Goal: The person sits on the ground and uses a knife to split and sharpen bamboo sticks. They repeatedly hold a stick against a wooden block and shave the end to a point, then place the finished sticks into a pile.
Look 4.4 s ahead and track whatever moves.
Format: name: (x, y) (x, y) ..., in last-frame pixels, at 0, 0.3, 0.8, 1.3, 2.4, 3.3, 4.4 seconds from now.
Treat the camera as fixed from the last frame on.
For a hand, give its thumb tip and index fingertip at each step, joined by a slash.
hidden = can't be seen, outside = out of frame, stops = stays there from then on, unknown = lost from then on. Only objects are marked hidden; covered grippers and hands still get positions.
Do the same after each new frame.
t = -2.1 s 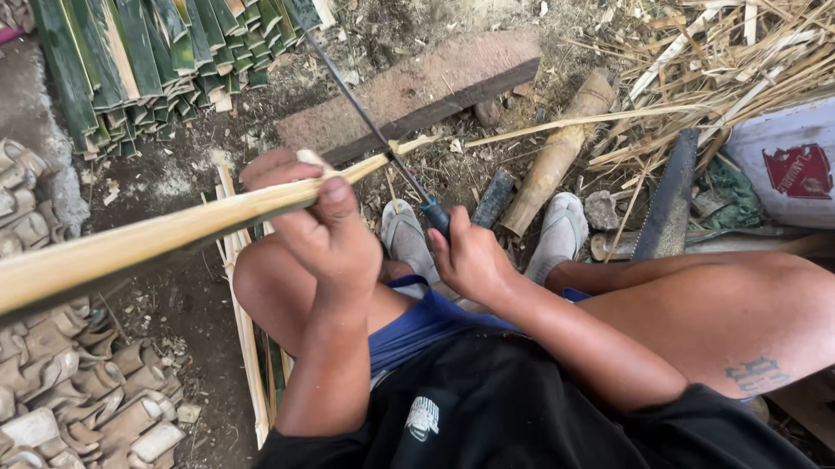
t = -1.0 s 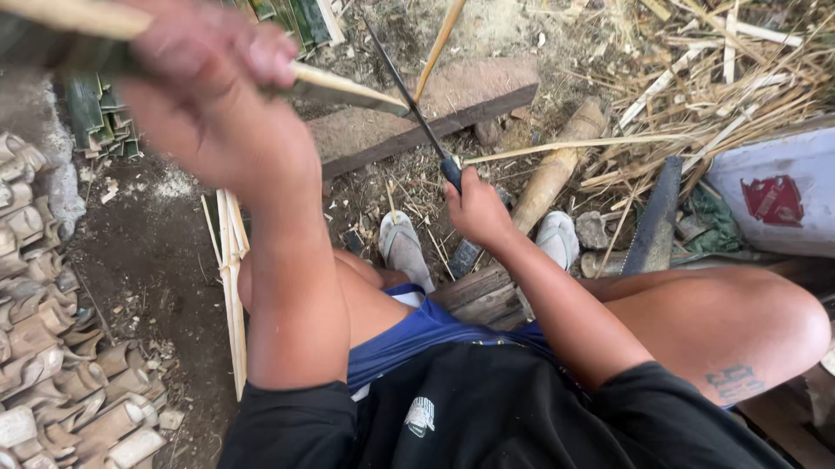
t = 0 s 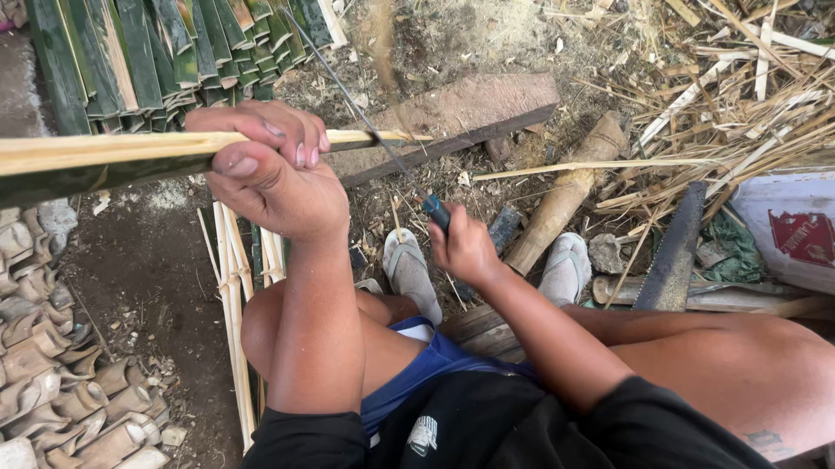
long knife with blue handle: (373, 134) (437, 127) (456, 171) (365, 188) (328, 239) (406, 147) (430, 155)
split bamboo stick: (222, 147) (208, 101) (100, 141) outside outside (193, 373) (278, 293)
left hand: (227, 152)/(265, 134) (236, 76)/(246, 86) (27, 223)/outside outside/(224, 395) outside/(205, 445) (217, 371)/(209, 304) (270, 276)/(280, 257)
right hand: (438, 218)/(452, 203) (458, 198)/(469, 201) (484, 276)/(502, 247) (425, 337)/(444, 310) (421, 328)/(434, 299) (430, 238)/(451, 239) (441, 207)/(456, 205)

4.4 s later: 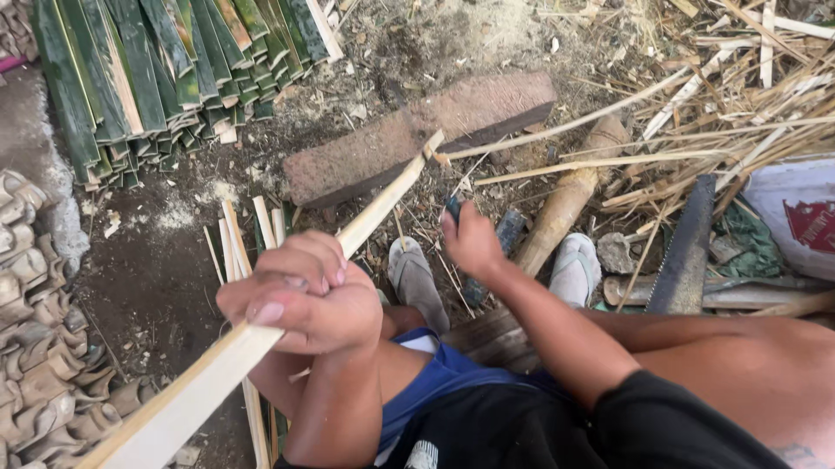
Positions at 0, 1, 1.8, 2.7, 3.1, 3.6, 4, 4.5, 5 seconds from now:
long knife with blue handle: (431, 163) (426, 215) (456, 168) (322, 200) (342, 242) (425, 187) (445, 153) (412, 209) (398, 150)
split bamboo stick: (274, 319) (280, 308) (189, 175) (157, 410) (125, 449) (193, 308) (207, 254) (211, 312) (183, 225)
left hand: (264, 304)/(276, 281) (262, 290)/(272, 279) (211, 149)/(228, 162) outside/(150, 388) outside/(116, 406) (142, 378)/(189, 283) (141, 323)/(173, 270) (231, 294)/(209, 270) (210, 239)/(192, 187)
right hand: (444, 214)/(459, 211) (426, 238)/(445, 231) (469, 244)/(488, 229) (412, 349)/(422, 316) (414, 318)/(430, 291) (427, 239)/(443, 233) (450, 212)/(466, 214) (415, 238)/(434, 235) (431, 255)/(447, 248)

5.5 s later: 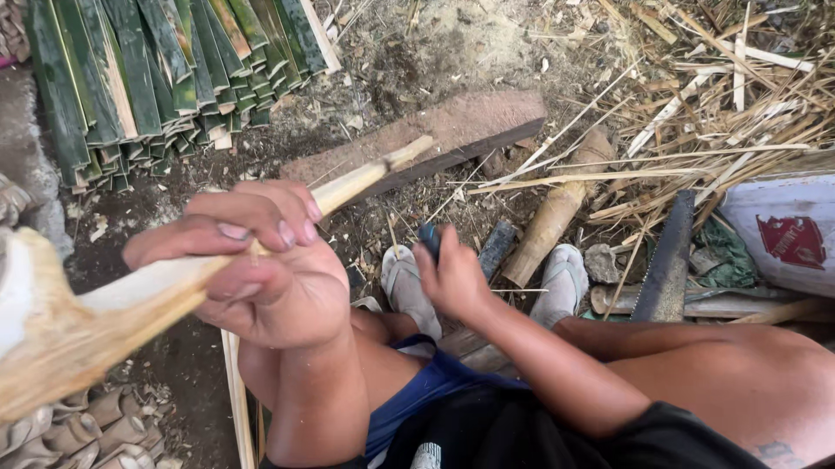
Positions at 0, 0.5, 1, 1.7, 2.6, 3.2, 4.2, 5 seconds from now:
long knife with blue handle: (407, 195) (427, 155) (434, 176) (448, 171) (439, 199) (440, 170) (492, 167) (372, 198)
split bamboo stick: (222, 261) (240, 245) (172, 292) (159, 267) (222, 293) (184, 176) hidden outside
left hand: (242, 264)/(218, 244) (211, 289)/(199, 244) (190, 260)/(188, 257) (201, 214)/(170, 211) (239, 213)/(258, 221) (252, 142)/(239, 132) unknown
right hand: (419, 251)/(439, 234) (441, 225)/(453, 219) (445, 226)/(463, 224) (458, 221)/(473, 222) (432, 223)/(449, 222) (450, 226)/(463, 229) (491, 276)/(501, 244) (449, 355)/(462, 311)

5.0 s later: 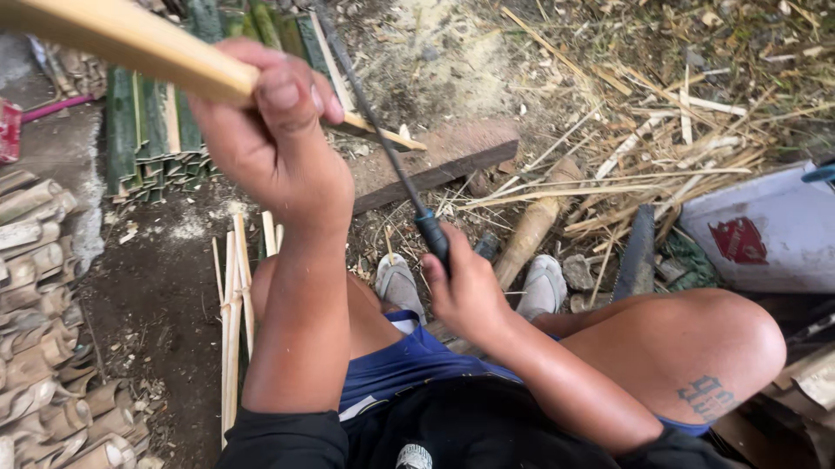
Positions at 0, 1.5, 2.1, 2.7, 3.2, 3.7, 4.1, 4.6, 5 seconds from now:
long knife with blue handle: (378, 133) (380, 113) (438, 177) (448, 198) (387, 130) (369, 134) (396, 128) (385, 136) (421, 161)
split bamboo stick: (248, 85) (303, 67) (314, 32) (278, 68) (292, 137) (284, 135) (292, 94) (297, 105) (289, 105)
left hand: (280, 87)/(279, 64) (342, 87)/(355, 89) (345, 42)/(355, 51) (180, 18)/(220, 8) (262, 157)/(298, 130) (284, 159)/(306, 128) (292, 106)/(333, 89) (290, 124)/(325, 104) (286, 108)/(316, 91)
right hand: (432, 257)/(442, 228) (424, 215)/(434, 211) (439, 222)/(450, 222) (464, 267)/(474, 256) (417, 250)/(431, 231) (423, 238)/(435, 228) (431, 222)/(442, 223) (436, 225)/(447, 216) (441, 230)/(452, 225)

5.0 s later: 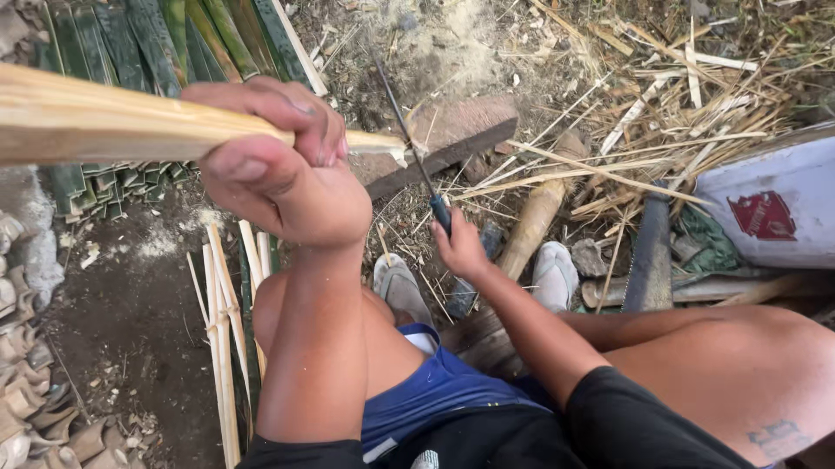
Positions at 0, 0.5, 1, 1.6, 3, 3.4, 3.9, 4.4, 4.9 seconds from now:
long knife with blue handle: (410, 141) (440, 179) (378, 251) (392, 219) (374, 235) (399, 185) (384, 174) (412, 147) (421, 156)
split bamboo stick: (235, 130) (182, 121) (279, 364) (298, 369) (298, 369) (224, 228) (217, 183) (220, 157) (238, 125)
left hand: (226, 146)/(275, 100) (133, 106)/(149, 58) (292, 354)/(284, 333) (287, 414)/(273, 382) (285, 455)/(267, 436) (259, 217)/(253, 201) (240, 177)/(238, 168) (233, 151)/(235, 148) (275, 108)/(280, 119)
right hand: (436, 218)/(448, 211) (454, 232)/(465, 231) (437, 332)/(444, 297) (431, 285)/(446, 274) (423, 286)/(437, 273) (418, 237)/(431, 227) (399, 219)/(412, 208) (422, 190)/(435, 200) (427, 193)/(442, 194)

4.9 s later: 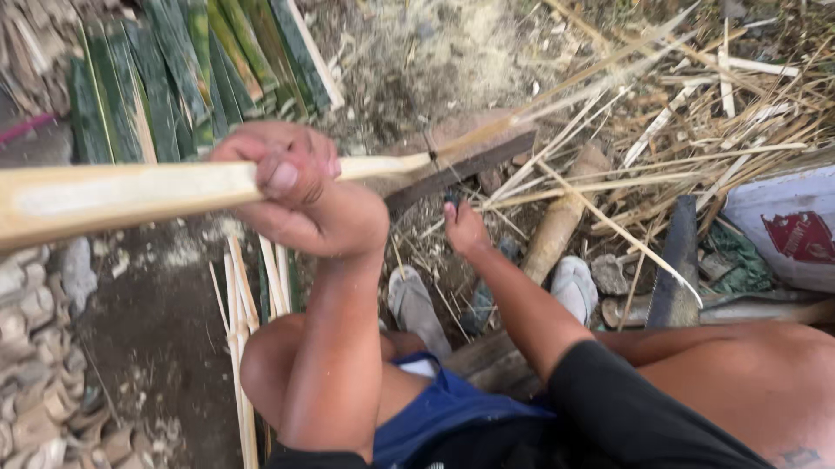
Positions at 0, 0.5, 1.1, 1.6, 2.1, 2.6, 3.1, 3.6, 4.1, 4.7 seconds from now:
long knife with blue handle: (437, 167) (421, 157) (466, 186) (391, 217) (390, 273) (401, 208) (452, 201) (400, 181) (427, 165) (448, 178)
split bamboo stick: (241, 182) (290, 23) (287, 19) (142, 389) (174, 425) (178, 357) (157, 314) (227, 327) (217, 351) (125, 240)
left hand: (275, 166)/(284, 169) (328, 25)/(325, 4) outside (97, 407)/(144, 349) outside/(169, 406) (183, 361)/(205, 320) (167, 303)/(186, 280) (282, 304)/(276, 281) (272, 296)/(272, 280) (144, 231)/(175, 200)
right hand: (444, 205)/(459, 204) (441, 222)/(444, 223) (465, 214)/(454, 233) (447, 310)/(453, 289) (420, 328)/(430, 303) (429, 269)/(441, 261) (454, 237)/(466, 235) (429, 282)/(437, 272) (448, 238)/(460, 238) (462, 231)/(476, 231)

